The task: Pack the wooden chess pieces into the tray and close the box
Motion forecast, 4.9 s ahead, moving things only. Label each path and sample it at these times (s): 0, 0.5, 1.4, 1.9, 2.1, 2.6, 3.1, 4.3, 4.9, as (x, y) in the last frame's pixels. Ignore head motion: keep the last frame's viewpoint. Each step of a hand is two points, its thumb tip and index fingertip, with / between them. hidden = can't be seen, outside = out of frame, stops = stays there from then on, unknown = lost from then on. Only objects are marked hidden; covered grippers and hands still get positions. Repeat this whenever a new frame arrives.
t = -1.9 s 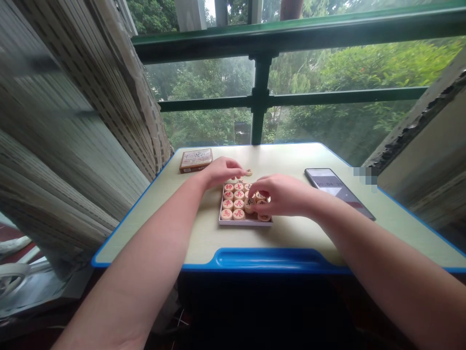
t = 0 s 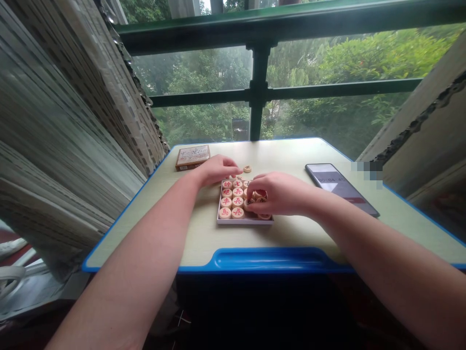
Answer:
round wooden chess piece: (247, 169) (247, 169) (264, 172) (254, 192) (250, 210) (250, 212) stops
left hand: (245, 173)/(240, 174) (236, 174)/(240, 174) (229, 176)/(241, 177) (224, 172)/(227, 171) (223, 171)/(227, 170) (224, 171)/(227, 170) (224, 172)/(228, 170) (246, 180)/(250, 168) (249, 177)/(245, 168)
right hand: (249, 207)/(251, 204) (249, 206)/(252, 202) (263, 170)/(260, 171) (258, 197)/(251, 189) (259, 215)/(247, 211) (259, 216)/(246, 216) (262, 209)/(250, 215) (252, 178)/(250, 175) (250, 180)/(249, 174)

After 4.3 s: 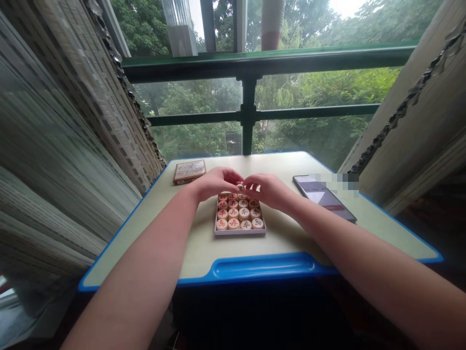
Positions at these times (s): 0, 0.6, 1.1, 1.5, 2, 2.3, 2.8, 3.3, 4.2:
white tray of chess pieces: (240, 214) (240, 214) (240, 214) (240, 214) (240, 214) (240, 214) (240, 214) (239, 208) (241, 196)
round wooden chess piece: (241, 187) (241, 188) (248, 219) (247, 220) (245, 221) (245, 199) stops
left hand: (240, 193)/(243, 182) (242, 191)/(239, 182) (228, 176)/(227, 172) (227, 174)/(226, 171) (225, 172)/(225, 170) (226, 179)/(228, 177) (228, 180)/(228, 179) (225, 179)/(225, 178) (225, 215)/(230, 173)
right hand: (246, 190)/(243, 187) (244, 193)/(242, 187) (252, 222)/(248, 217) (253, 227)/(248, 221) (253, 225)/(243, 224) (253, 222)/(244, 209) (261, 238)/(241, 181) (258, 229)/(241, 184) (259, 216)/(250, 173)

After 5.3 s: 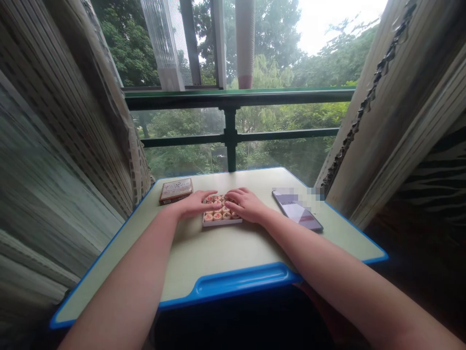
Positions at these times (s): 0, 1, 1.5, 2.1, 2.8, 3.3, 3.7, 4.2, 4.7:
left hand: (219, 206)/(217, 192) (217, 189)/(217, 199) (217, 191)/(216, 201) (217, 195)/(214, 201) (210, 198)/(206, 199) (209, 202)/(209, 201) (208, 205)/(209, 203) (204, 200)/(206, 195) (210, 210)/(212, 193)
right hand: (225, 203)/(224, 198) (224, 203)/(223, 200) (225, 203)/(223, 202) (231, 193)/(229, 197) (241, 191)/(236, 191) (236, 196)/(234, 196) (236, 196)/(234, 196) (233, 202)/(233, 188) (234, 195)/(231, 194)

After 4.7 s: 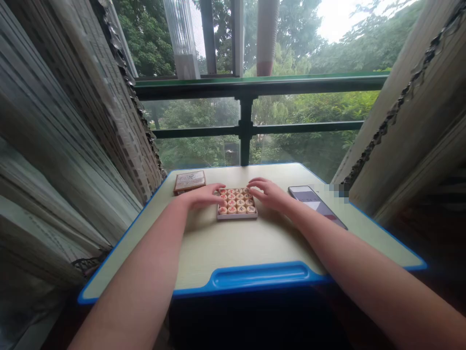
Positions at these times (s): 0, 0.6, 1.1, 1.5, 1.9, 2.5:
left hand: (225, 203)/(226, 186) (219, 197)/(226, 186) (218, 199)/(225, 186) (220, 219)/(220, 180) (223, 214)/(221, 179) (229, 187)/(221, 172)
right hand: (249, 189)/(245, 188) (248, 193)/(244, 193) (250, 194)/(246, 185) (251, 222)/(247, 181) (249, 215)/(250, 181) (245, 197)/(247, 176)

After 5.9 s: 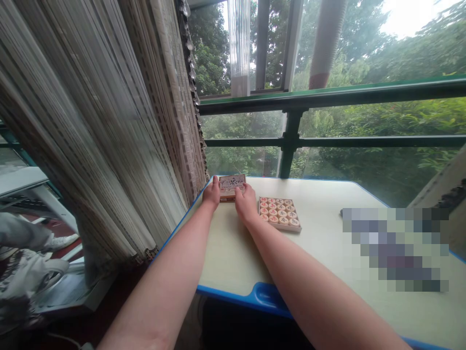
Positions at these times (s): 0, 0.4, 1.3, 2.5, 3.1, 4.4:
printed box lid: (232, 187) (236, 183) (284, 207) (282, 208) (281, 212) (281, 213)
right hand: (238, 187)/(243, 182) (244, 182)/(246, 180) (309, 190)/(299, 191) (299, 202)/(295, 195) (298, 205)/(293, 196) (296, 206)/(289, 203)

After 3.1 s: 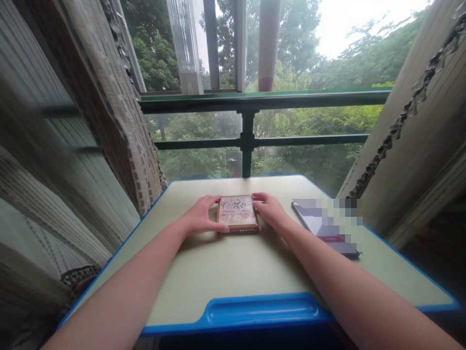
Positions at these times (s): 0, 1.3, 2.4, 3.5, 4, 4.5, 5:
printed box lid: (237, 213) (237, 214) (230, 216) (232, 210) (232, 210) (236, 203) (235, 202)
left hand: (226, 228)/(224, 198) (226, 227)/(223, 200) (224, 211)/(222, 199) (214, 204)/(214, 205) (213, 218)/(217, 210) (210, 215)/(217, 209) (207, 213)/(222, 202)
right hand: (254, 203)/(250, 195) (252, 205)/(246, 202) (235, 221)/(237, 202) (252, 219)/(241, 203) (239, 233)/(240, 205) (255, 212)/(251, 199) (236, 218)/(242, 203)

